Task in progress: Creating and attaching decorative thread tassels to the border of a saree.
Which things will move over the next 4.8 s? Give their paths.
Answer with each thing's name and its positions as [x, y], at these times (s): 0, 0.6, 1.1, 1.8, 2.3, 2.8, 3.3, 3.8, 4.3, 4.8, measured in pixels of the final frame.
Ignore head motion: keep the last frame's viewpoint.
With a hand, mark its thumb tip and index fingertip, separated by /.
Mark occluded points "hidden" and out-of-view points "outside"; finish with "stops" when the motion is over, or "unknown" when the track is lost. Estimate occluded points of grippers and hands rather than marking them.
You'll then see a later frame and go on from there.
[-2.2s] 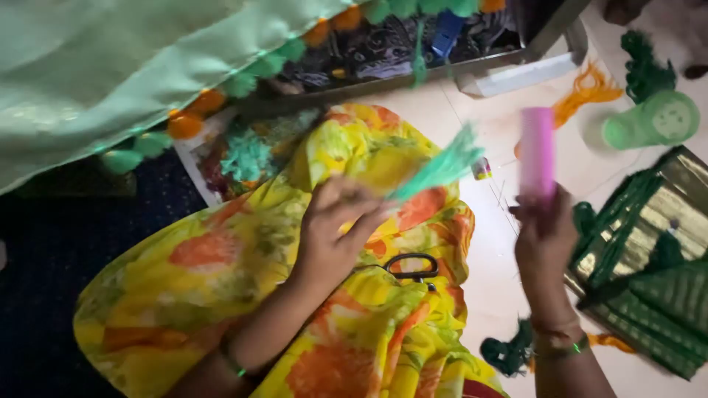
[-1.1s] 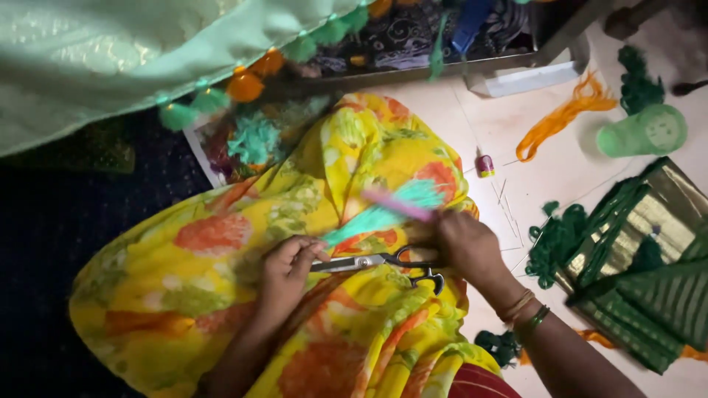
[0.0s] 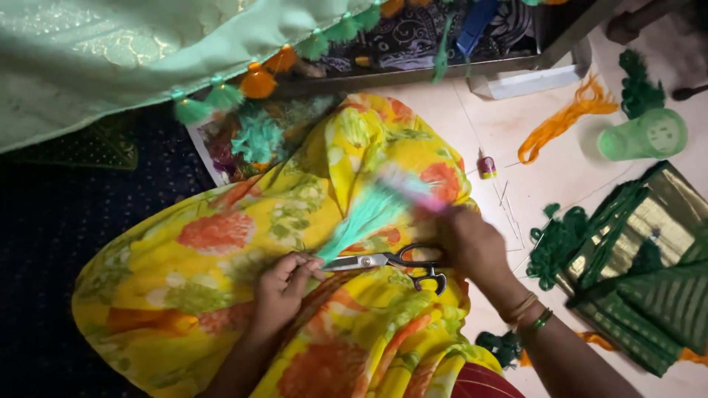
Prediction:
mint green thread bundle: [365, 218] [372, 221] [373, 220] [373, 223] [363, 226] [372, 225] [276, 238] [223, 242] [377, 127] [292, 178]
pink comb: [416, 192] [423, 181] [429, 185] [436, 181] [396, 217] [460, 166] [420, 186] [352, 260] stops
pale green silk saree: [138, 46] [138, 46] [138, 46] [138, 46] [138, 46] [138, 46] [138, 46] [138, 46] [138, 46] outside
left hand: [310, 265]/[317, 264] [314, 275]/[320, 276] [313, 278]/[317, 278] [311, 281]/[313, 282] [302, 280]/[309, 280] [305, 282]/[310, 282] [197, 241]/[202, 234] [275, 235]/[265, 188] [276, 224]/[281, 214] [230, 151]/[234, 126]
right hand: [456, 221]/[459, 202] [458, 218]/[462, 206] [461, 217]/[462, 201] [458, 216]/[459, 205] [451, 231]/[452, 219] [464, 211]/[469, 196] [462, 216]/[455, 190] [251, 215]/[243, 210] outside [319, 141]/[312, 147]

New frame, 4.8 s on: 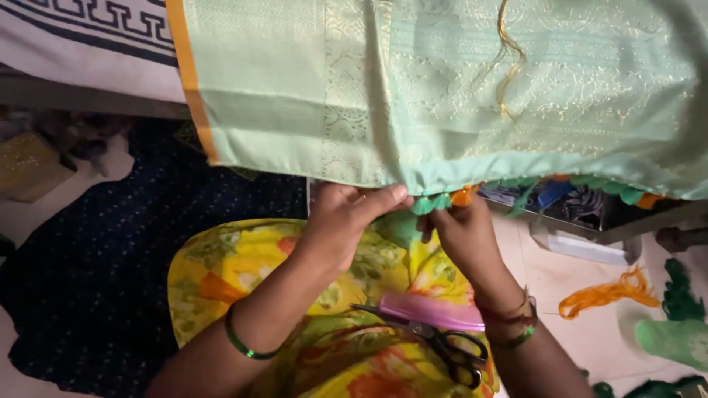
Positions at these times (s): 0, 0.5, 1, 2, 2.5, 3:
mint green thread bundle: [398, 227] hidden hidden [405, 213] [382, 217] [387, 209]
pale green silk saree: [431, 94] [431, 101] [433, 104] [420, 96] stops
left hand: [398, 192]/[403, 178] [394, 208]/[399, 195] [394, 212]/[398, 204] [394, 193]/[406, 199] [382, 179]/[397, 189] [386, 187]/[398, 195]
right hand: [431, 209]/[424, 210] [421, 213]/[416, 209] [421, 212]/[413, 211] [404, 193]/[414, 183] [409, 199]/[415, 206] [451, 155]/[454, 154]

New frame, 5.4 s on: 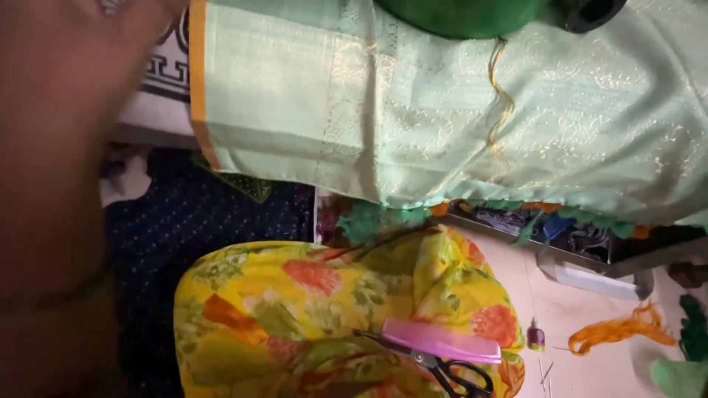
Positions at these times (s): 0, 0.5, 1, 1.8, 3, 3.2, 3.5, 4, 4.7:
mint green thread bundle: [371, 219] [371, 219] [371, 219] [459, 264] [438, 249] [421, 258] [425, 264] [441, 250] [464, 297]
pink comb: [440, 342] [440, 342] [440, 342] [427, 381] [529, 309] [518, 282] [463, 363] [391, 348] [391, 348]
pale green silk saree: [442, 116] [442, 116] [442, 116] [509, 170] [511, 138] [503, 144] [499, 143] [491, 150] [500, 146]

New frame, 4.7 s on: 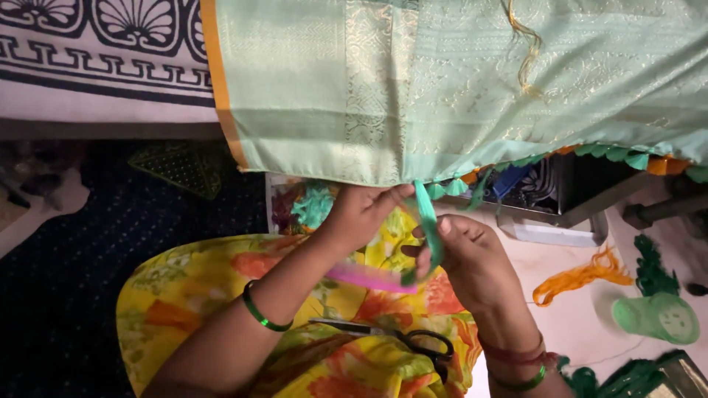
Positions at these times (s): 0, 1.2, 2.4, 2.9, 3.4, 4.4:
mint green thread bundle: [429, 230] [408, 213] [383, 204] [384, 217] [387, 229] [386, 241]
pink comb: [371, 277] [371, 277] [371, 277] [462, 196] [484, 208] [384, 279]
pale green silk saree: [448, 86] [449, 84] [433, 103] [431, 92] [436, 91] [449, 88]
left hand: [408, 190]/[415, 185] [402, 196]/[415, 194] [418, 169]/[417, 185] [409, 166]/[414, 180] [406, 169]/[408, 183] [402, 196]/[397, 188]
right hand: [449, 223]/[421, 232] [415, 227]/[406, 233] [408, 283]/[388, 266] [481, 211]/[449, 191] [478, 210]/[458, 203] [409, 172]/[402, 171]

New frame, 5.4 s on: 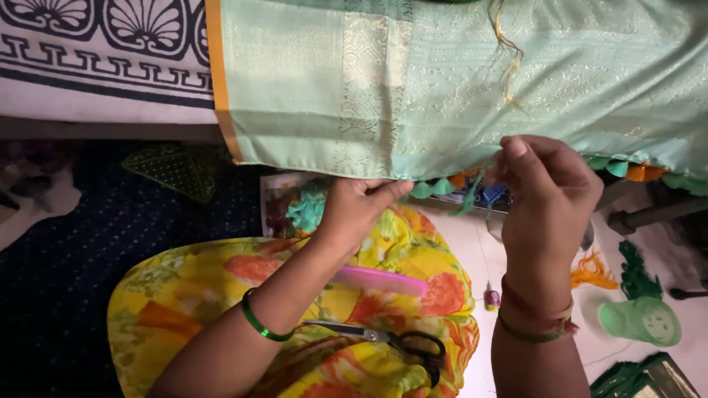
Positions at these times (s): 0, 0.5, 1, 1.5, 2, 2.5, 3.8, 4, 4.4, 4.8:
mint green thread bundle: [405, 224] [418, 214] [405, 201] [393, 236] [403, 205] [378, 226] [380, 187] [381, 229] [367, 195] [375, 186]
pale green silk saree: [448, 88] [446, 93] [433, 95] [432, 96] [438, 99] [446, 96] [454, 77] stops
left hand: [407, 188]/[408, 178] [412, 192]/[417, 194] [397, 184]/[405, 187] [399, 186]/[407, 191] [401, 184]/[407, 191] [408, 187]/[409, 194] [400, 180]/[401, 178] [400, 185]/[402, 183] [393, 188]/[389, 173] [397, 182]/[397, 178]
right hand: [517, 145]/[509, 142] [419, 254]/[414, 249] [603, 239]/[603, 238] [412, 243]/[410, 197] [469, 270]/[449, 233] [485, 232]/[467, 206] [403, 165]/[395, 150] [423, 190]/[417, 175] [394, 169]/[368, 163] [407, 162]/[402, 151]

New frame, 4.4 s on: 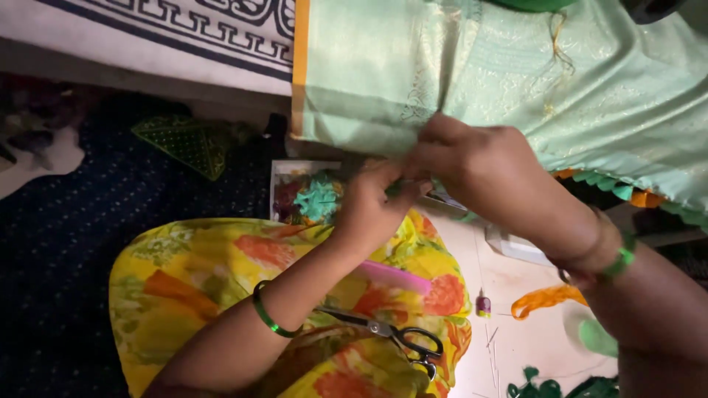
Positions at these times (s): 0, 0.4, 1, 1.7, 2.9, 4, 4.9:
mint green thread bundle: [396, 190] [399, 183] [403, 194] [409, 189] [403, 192] [427, 217] [416, 213]
pale green silk saree: [498, 83] [494, 85] [483, 90] [478, 87] [492, 94] [497, 97] [472, 93]
left hand: [423, 186]/[421, 171] [422, 181]/[422, 177] [416, 183]/[411, 183] [406, 166]/[404, 175] [429, 193]/[431, 184] [420, 188]/[414, 188] [426, 196]/[422, 193]
right hand: [432, 167]/[408, 157] [444, 161]/[442, 150] [438, 181]/[435, 182] [433, 177]/[432, 178] [447, 195]/[451, 188] [443, 195]/[442, 176] [464, 191]/[473, 180]

